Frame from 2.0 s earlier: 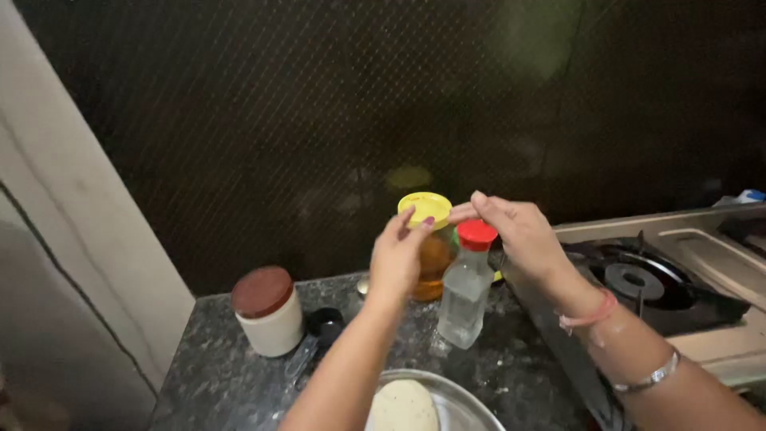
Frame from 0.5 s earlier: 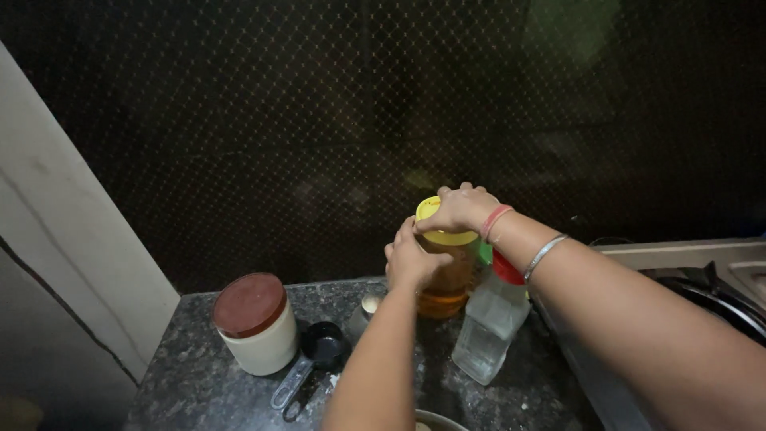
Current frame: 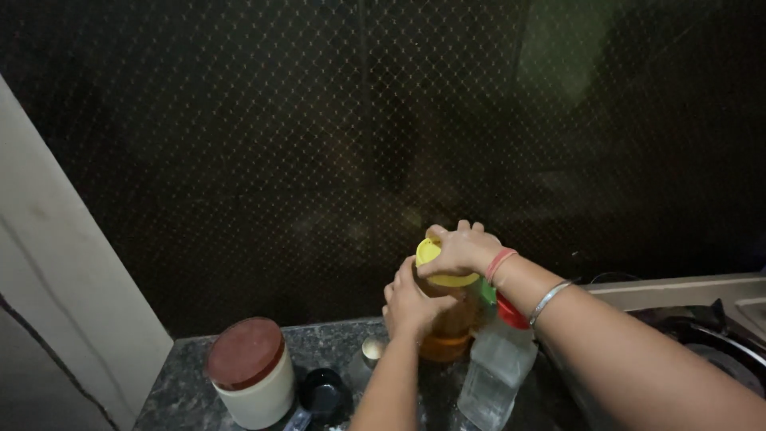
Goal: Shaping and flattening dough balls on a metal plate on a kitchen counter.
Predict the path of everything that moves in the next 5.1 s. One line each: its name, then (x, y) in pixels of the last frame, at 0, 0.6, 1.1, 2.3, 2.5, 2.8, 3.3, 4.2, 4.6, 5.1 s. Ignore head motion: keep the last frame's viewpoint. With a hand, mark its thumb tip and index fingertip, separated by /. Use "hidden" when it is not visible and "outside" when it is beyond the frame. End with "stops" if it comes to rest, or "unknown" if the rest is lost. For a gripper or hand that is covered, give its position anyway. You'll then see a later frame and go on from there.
yellow plastic lid: (445, 261) (444, 262) (430, 276) (441, 288) (444, 288) (432, 290) (425, 287) (446, 289) (436, 278) (426, 283)
clear jar of oil: (446, 316) (445, 317) (434, 324) (441, 352) (445, 351) (437, 352) (432, 347) (435, 352) (430, 338) (432, 339)
clear bottle with red cap: (499, 362) (499, 362) (499, 362) (534, 344) (541, 334) (536, 324) stops
left hand: (457, 304)/(411, 257) (459, 303)/(412, 260) (458, 307)/(397, 267) (473, 316)/(454, 267) (480, 316)/(420, 253) (467, 323)/(393, 285) (443, 315)/(391, 285) (481, 319)/(470, 277) (471, 293)/(454, 269) (475, 276)/(424, 249)
right hand: (419, 276)/(430, 236) (425, 283)/(421, 241) (424, 303)/(404, 253) (537, 313)/(536, 285) (533, 297)/(540, 267) (405, 309)/(428, 250) (402, 311)/(407, 264) (425, 341)/(461, 281) (422, 331)/(438, 295) (421, 326)/(448, 277)

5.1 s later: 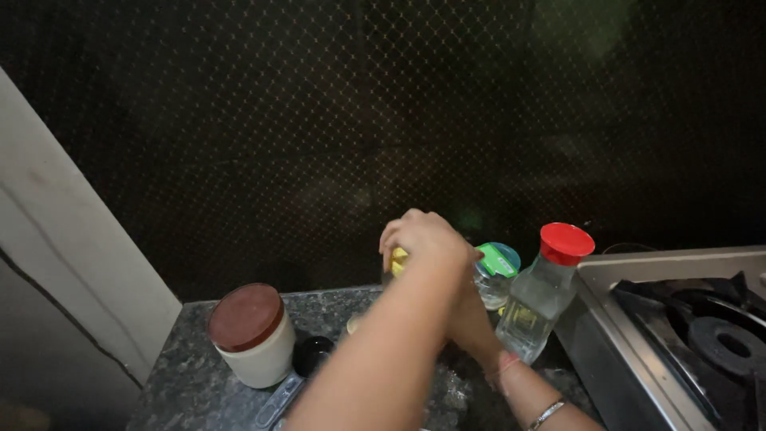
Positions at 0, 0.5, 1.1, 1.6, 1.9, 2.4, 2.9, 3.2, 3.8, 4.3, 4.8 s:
yellow plastic lid: (421, 257) (428, 252) (425, 252) (429, 256) (415, 231) (322, 268) (335, 285) (331, 280) (345, 270) (343, 268) (331, 267)
clear jar of oil: (428, 313) (430, 314) (426, 314) (425, 313) (425, 307) (415, 297) stops
left hand: (474, 250)/(421, 221) (475, 255)/(415, 240) (466, 268)/(416, 214) (447, 301)/(442, 220) (455, 250)/(405, 219) (299, 241)/(321, 255) (302, 281)/(327, 266) (302, 283)/(325, 268) (327, 266)/(341, 261) (329, 269)/(341, 268) (317, 270)/(327, 262)
right hand: (415, 301)/(447, 251) (414, 308)/(450, 247) (413, 305)/(446, 245) (413, 306)/(448, 243) (414, 307)/(448, 247) (424, 301)/(464, 252) (429, 324)/(476, 272) (459, 296)/(469, 270) (410, 356)/(437, 302) (427, 332)/(459, 279) (477, 281)/(458, 286)

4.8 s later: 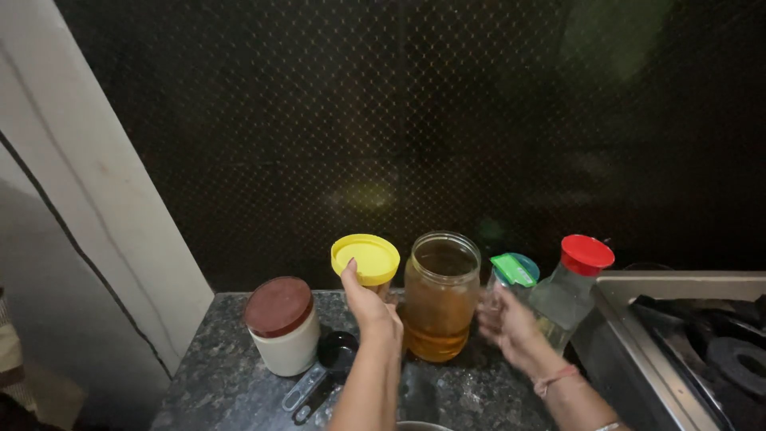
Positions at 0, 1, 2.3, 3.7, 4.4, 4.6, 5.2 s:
yellow plastic lid: (365, 260) (433, 199) (381, 206) (343, 237) (359, 279) stops
clear jar of oil: (440, 298) (440, 298) (436, 295) (462, 300) (461, 302) stops
left hand: (352, 262)/(359, 256) (439, 216)/(414, 182) (389, 215)/(365, 198) (326, 244)/(337, 234) (333, 277)/(350, 275) (330, 279)/(346, 273) (329, 284)/(344, 275)
right hand: (502, 284)/(481, 289) (481, 312)/(468, 321) (473, 306)/(449, 302) (527, 318)/(488, 301) (526, 310)/(497, 292) (523, 311)/(497, 290) (519, 306)/(494, 290)

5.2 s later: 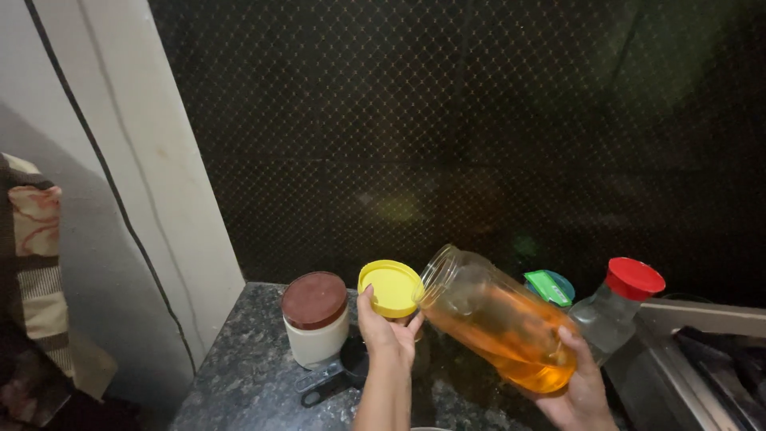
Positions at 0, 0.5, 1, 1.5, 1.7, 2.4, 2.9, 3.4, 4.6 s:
yellow plastic lid: (390, 287) (391, 289) (388, 291) (393, 279) (398, 272) (388, 255) (414, 241) (393, 281) (415, 334)
clear jar of oil: (498, 322) (494, 321) (490, 320) (497, 316) (498, 315) (483, 311) (476, 315) (481, 340) (481, 340)
left hand: (367, 288)/(380, 281) (368, 288)/(380, 282) (366, 291)/(380, 284) (367, 279)/(384, 271) (373, 273)/(388, 265) (362, 254)/(377, 247) (387, 241)/(398, 235) (366, 282)/(382, 274) (385, 325)/(403, 322)
right hand: (565, 331)/(535, 312) (565, 327)/(534, 314) (562, 323)/(534, 312) (565, 329)/(531, 314) (557, 336)/(519, 316) (528, 334)/(498, 319) (513, 330)/(502, 321) (559, 311)/(518, 310) (531, 341)/(500, 342)

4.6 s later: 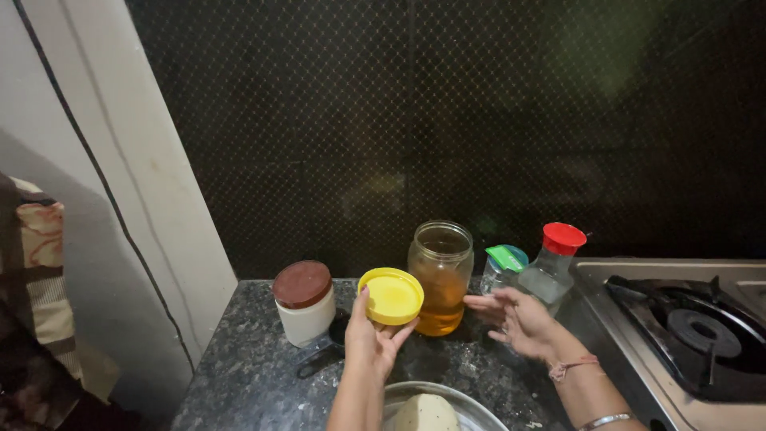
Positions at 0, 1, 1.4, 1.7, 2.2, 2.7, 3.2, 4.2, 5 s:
yellow plastic lid: (390, 296) (409, 327) (417, 333) (419, 332) (424, 333) (440, 321) (440, 319) (434, 331) (423, 323)
larger dough ball: (426, 415) (426, 415) (426, 415) (426, 415) (426, 415) (426, 402) (424, 394) (422, 389) (418, 399)
left hand: (362, 289)/(379, 288) (379, 315)/(398, 319) (383, 320)/(402, 324) (350, 321)/(368, 325) (335, 335)/(349, 334) (445, 419)/(420, 384) (428, 395)/(414, 374) (407, 361)/(394, 369) (370, 365)/(366, 368)
right hand: (493, 293)/(468, 299) (477, 314)/(475, 299) (449, 322)/(438, 327) (449, 322)/(443, 324) (456, 328)/(448, 320) (475, 318)/(465, 320) (476, 317)/(467, 318) (467, 332)/(460, 325) (459, 326)/(453, 324)

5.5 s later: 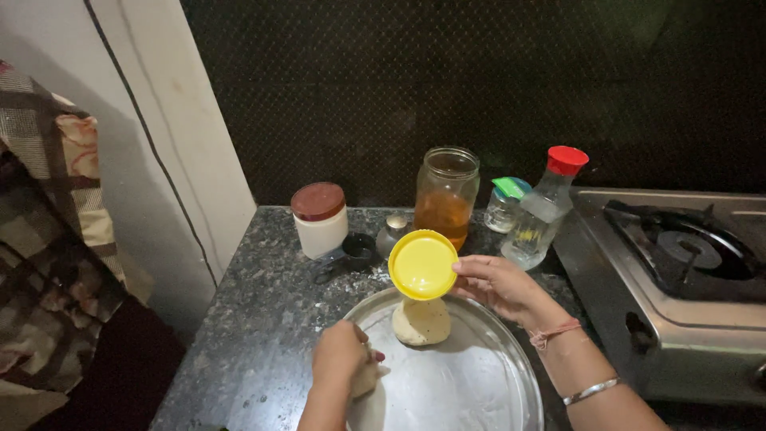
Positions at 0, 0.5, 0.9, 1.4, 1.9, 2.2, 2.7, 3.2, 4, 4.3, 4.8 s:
yellow plastic lid: (424, 265) (432, 267) (423, 284) (394, 296) (386, 295) (383, 295) (381, 296) (369, 292) (360, 297) (374, 288) (429, 286)
smaller dough ball: (359, 374) (357, 353) (346, 347) (340, 336) (351, 342) (353, 346) (363, 346) stops
left hand: (373, 355)/(362, 342) (378, 333)/(369, 329) (359, 326)/(353, 310) (355, 321)/(348, 317) (357, 326)/(352, 305) (365, 334)/(356, 320) (351, 317)/(348, 318) (354, 320)/(354, 324) (353, 320)/(355, 323) (356, 319)/(357, 324) (358, 312)/(352, 314)
right hand: (459, 265)/(449, 266) (469, 269)/(458, 269) (457, 285)/(449, 286) (427, 298)/(424, 299) (416, 302)/(415, 303) (411, 303)/(410, 302) (406, 307)/(408, 304) (390, 315)/(398, 298) (390, 322)/(392, 300) (402, 314)/(404, 299) (460, 314)/(463, 290)

